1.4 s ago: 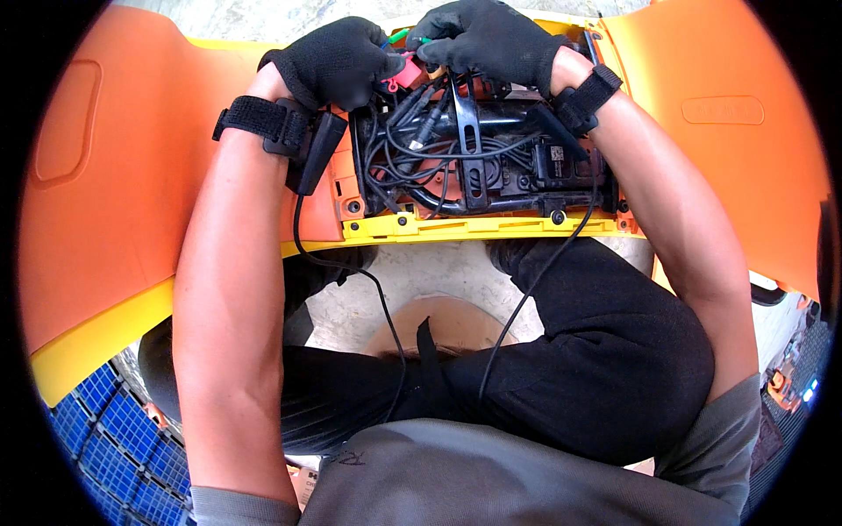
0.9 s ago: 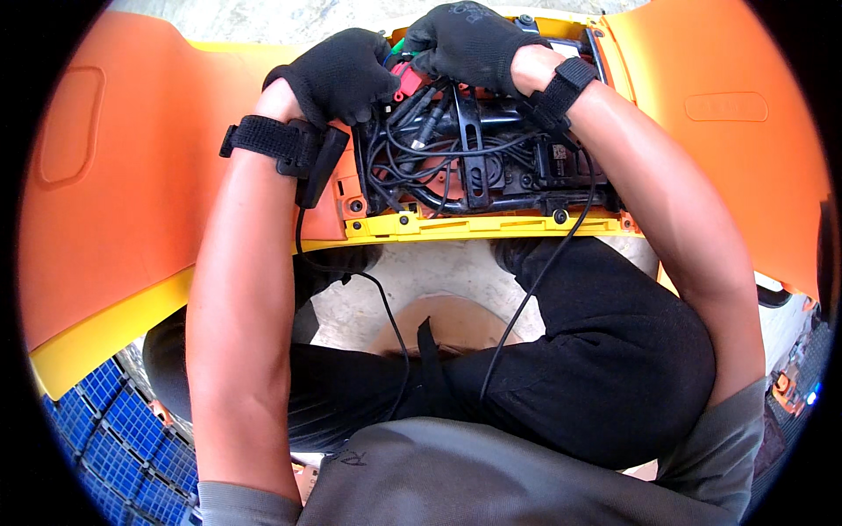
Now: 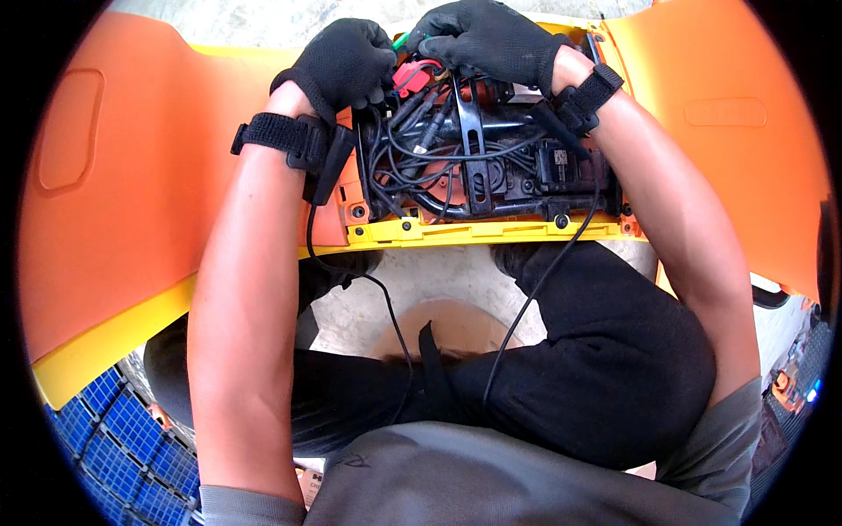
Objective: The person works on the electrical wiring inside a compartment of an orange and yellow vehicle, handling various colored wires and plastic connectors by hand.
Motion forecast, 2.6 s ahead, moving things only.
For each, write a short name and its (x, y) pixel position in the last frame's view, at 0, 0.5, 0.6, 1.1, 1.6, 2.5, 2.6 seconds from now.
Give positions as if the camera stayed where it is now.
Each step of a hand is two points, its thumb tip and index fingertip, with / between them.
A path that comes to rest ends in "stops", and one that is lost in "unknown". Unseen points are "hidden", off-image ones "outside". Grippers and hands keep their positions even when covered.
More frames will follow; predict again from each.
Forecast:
red plastic connector: (412, 76) (405, 61) (403, 61) (402, 62) (401, 60) (406, 70) (404, 70)
wire with green connector: (400, 42) (424, 46) (420, 46) (418, 43) hidden hidden hidden
left hand: (393, 62)/(389, 67) (386, 73)/(390, 67) (380, 79)/(390, 70) (390, 84)/(396, 74) (386, 81)/(385, 83) (388, 91)/(384, 87) (389, 92)/(385, 88)
right hand: (428, 44)/(419, 42) (428, 51)/(418, 44) (428, 46)/(418, 40) (426, 46)/(420, 43) (446, 45)/(436, 45) (446, 35)/(434, 30) (445, 37)/(432, 32)

